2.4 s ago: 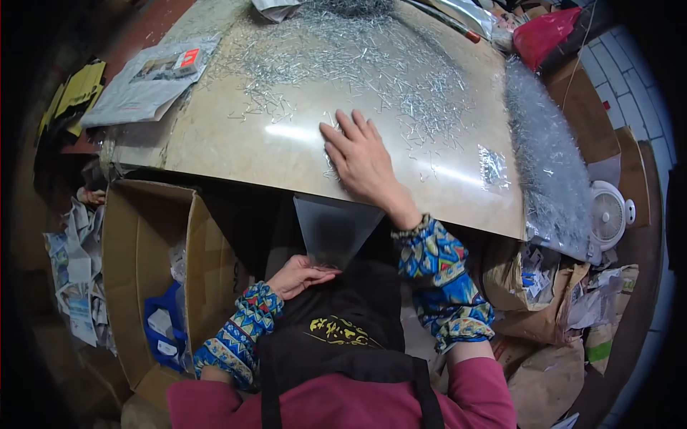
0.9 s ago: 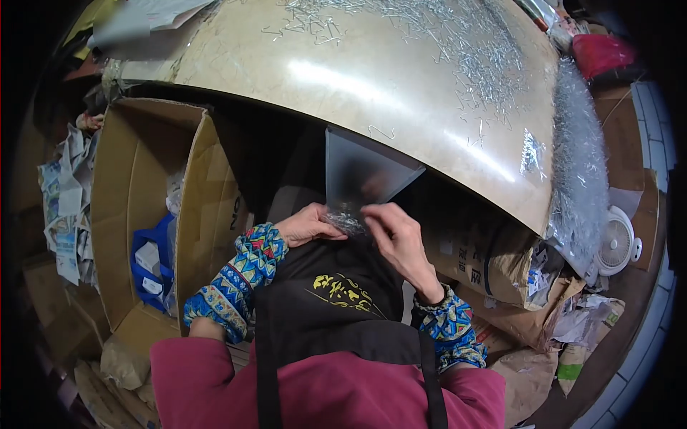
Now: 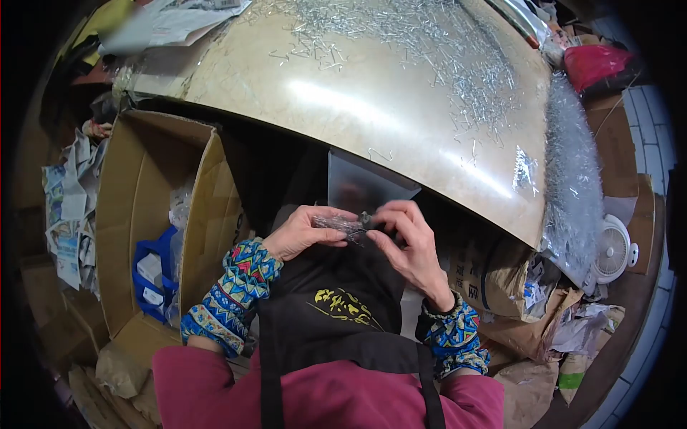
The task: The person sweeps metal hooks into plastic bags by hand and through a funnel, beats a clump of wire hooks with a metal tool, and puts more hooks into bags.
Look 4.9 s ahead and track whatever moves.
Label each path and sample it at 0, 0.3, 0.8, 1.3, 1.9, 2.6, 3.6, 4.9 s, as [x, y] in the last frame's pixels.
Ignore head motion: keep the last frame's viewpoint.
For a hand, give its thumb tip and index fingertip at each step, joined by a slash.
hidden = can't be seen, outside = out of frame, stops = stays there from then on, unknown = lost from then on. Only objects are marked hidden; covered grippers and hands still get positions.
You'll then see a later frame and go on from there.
small clear plastic bag: [343, 226] [347, 215] [486, 214] [526, 174] stops
small clear plastic bag: hidden hidden hidden hidden [330, 152] [345, 243] [344, 236] [335, 252]
loose metal hooks: [413, 43] [413, 43] [413, 43] [413, 43] [413, 43] [413, 43] [387, 103] [398, 30]
left hand: [343, 232]/[354, 217] [345, 226]/[357, 205] [341, 205]/[352, 179] [336, 106]/[334, 97] [311, 159]/[313, 146] [324, 232]/[323, 229] [340, 240]/[351, 227] [326, 234]/[342, 239]
right hand: [371, 236]/[377, 221] [368, 236]/[377, 219] [490, 190]/[489, 191] [544, 187]/[555, 180] [350, 182]/[345, 145] [367, 246]/[367, 242] [374, 122]/[390, 95] [349, 258]/[343, 240]

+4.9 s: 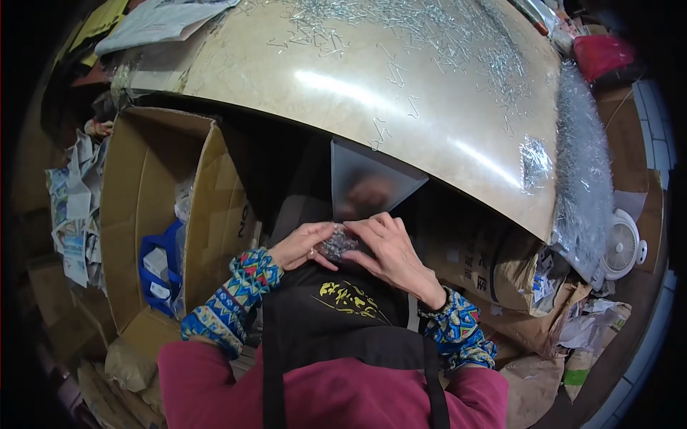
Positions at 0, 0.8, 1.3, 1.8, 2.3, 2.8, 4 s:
small clear plastic bag: [339, 245] [361, 166] [477, 171] [531, 142] [532, 155] stops
small clear plastic bag: hidden hidden hidden hidden [237, 54] [339, 233] [346, 230]
loose metal hooks: [419, 32] [419, 32] [419, 32] [419, 32] [419, 32] [419, 32] [432, 31]
left hand: [330, 225]/[347, 230] [373, 206]/[394, 174] [392, 198]/[414, 180] [366, 95]/[363, 91] [250, 89]/[244, 64] [334, 202]/[338, 196] [332, 210]/[336, 205]
right hand: [353, 251]/[347, 232] [365, 178]/[380, 130] [503, 153]/[504, 164] [550, 136]/[550, 129] [461, 144]/[464, 122] [357, 212]/[354, 206] [409, 38]/[416, 21]

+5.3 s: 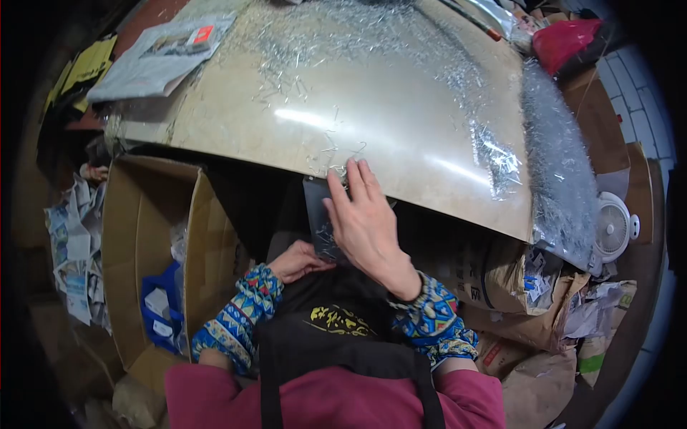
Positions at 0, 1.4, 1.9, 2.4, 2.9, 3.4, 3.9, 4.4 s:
small clear plastic bag: [331, 261] [323, 270] [331, 242] [358, 217] [492, 162] stops
small clear plastic bag: hidden hidden hidden hidden hidden hidden [311, 249] [330, 280]
loose metal hooks: [339, 182] [361, 47] stops
left hand: [323, 261]/[332, 257] [324, 283]/[336, 268] [343, 255]/[357, 229] [341, 245]/[353, 228] [341, 148]/[346, 129] [207, 115]/[195, 103] [303, 225]/[306, 224] [316, 253]/[318, 259]
right hand: [330, 202]/[336, 172] [340, 285]/[333, 273] [354, 242]/[356, 201] [380, 207]/[385, 205] [509, 162]/[506, 163] [433, 158]/[433, 138] [322, 222]/[321, 215] [346, 269]/[347, 267]

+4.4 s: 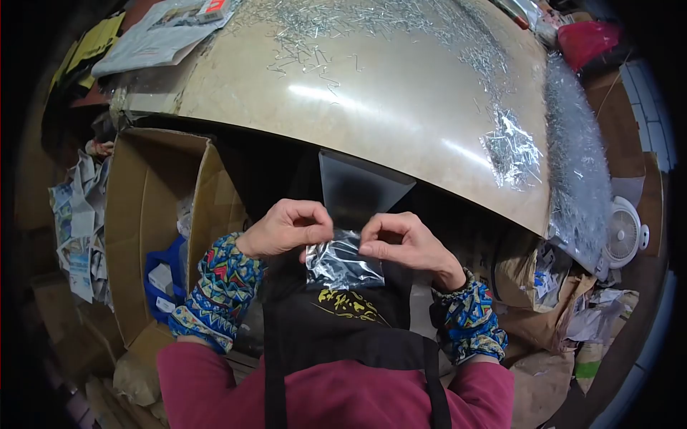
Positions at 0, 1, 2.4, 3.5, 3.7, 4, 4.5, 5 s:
small clear plastic bag: [343, 261] [346, 236] [343, 237] [339, 226] [347, 234] [339, 251] [351, 228] [438, 151]
loose metal hooks: [386, 27] [386, 27] [374, 87] [407, 22] stops
left hand: [330, 231]/[332, 237] [325, 212]/[323, 201] [324, 210]/[351, 214] [338, 248]/[348, 230] [340, 249]/[352, 229] [330, 264]/[348, 246] [351, 249]/[364, 232] [357, 184]/[371, 161]
right hand: [362, 250]/[362, 248] [419, 177]/[409, 174] [374, 97]/[381, 73] [358, 233]/[347, 222] [378, 222]/[368, 205] [357, 247]/[356, 213] [353, 222]/[355, 213] [463, 131]/[466, 136]

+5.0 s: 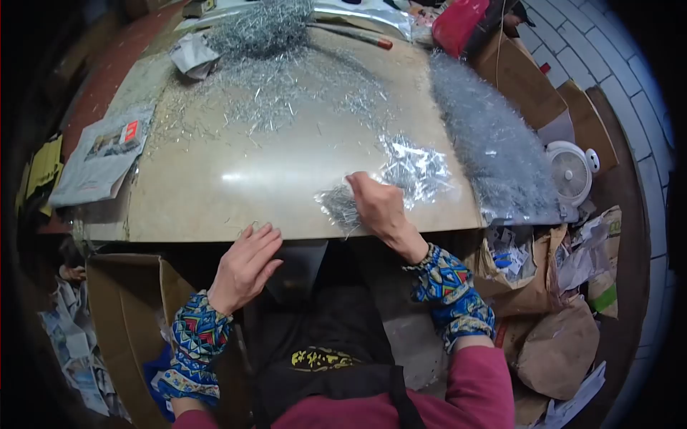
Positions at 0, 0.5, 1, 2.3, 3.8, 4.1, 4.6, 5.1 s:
small clear plastic bag: [341, 204] [429, 115] [403, 159] [416, 170] stops
small clear plastic bag: hidden hidden hidden [218, 208] [297, 301] stops
loose metal hooks: [284, 97] [284, 97] [284, 97] [284, 97] [271, 137] [273, 172] [272, 191] [292, 89]
left hand: [276, 263]/[279, 241] [400, 220]/[400, 192] [402, 192]/[395, 167] [209, 245]/[203, 230] [272, 294]/[267, 290] [273, 293]/[277, 289] [294, 307]/[300, 301] [292, 313]/[298, 302]
right hand: [349, 181]/[354, 183] [453, 88]/[446, 95] [413, 133]/[417, 141] [253, 251]/[233, 226] [249, 164]/[250, 142] [245, 161]/[245, 141] [260, 217]/[256, 188] [312, 271]/[291, 265]

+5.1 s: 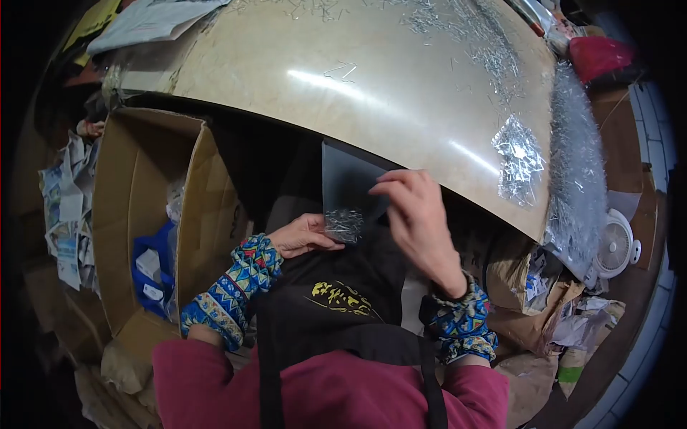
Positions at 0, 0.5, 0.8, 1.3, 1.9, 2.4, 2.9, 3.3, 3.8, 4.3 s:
small clear plastic bag: [343, 225] [334, 242] [338, 245] [515, 149] [515, 155] stops
small clear plastic bag: hidden hidden hidden hidden [290, 90] [333, 241] [339, 285] [343, 236] [343, 228] [347, 226]
loose metal hooks: [451, 24] [451, 24] [451, 24] [451, 24] [451, 24] [451, 24] [451, 24] [451, 24] [486, 60] [432, 66]
left hand: [333, 239]/[344, 228] [331, 252]/[346, 236] [343, 259]/[355, 246] [324, 156]/[331, 147] [290, 135]/[304, 114] [320, 211]/[325, 205] [334, 253]/[321, 252] [322, 223]/[320, 221] [324, 209]/[319, 200] [326, 207]/[322, 199]
right hand: [396, 206]/[379, 189] [340, 262]/[329, 233] [342, 238]/[348, 224] [533, 144]/[540, 132] [385, 163]/[390, 129] [357, 238]/[344, 196] [362, 272]/[355, 265] [367, 238]/[366, 231] [462, 52]/[483, 49] [471, 25]/[463, 19]

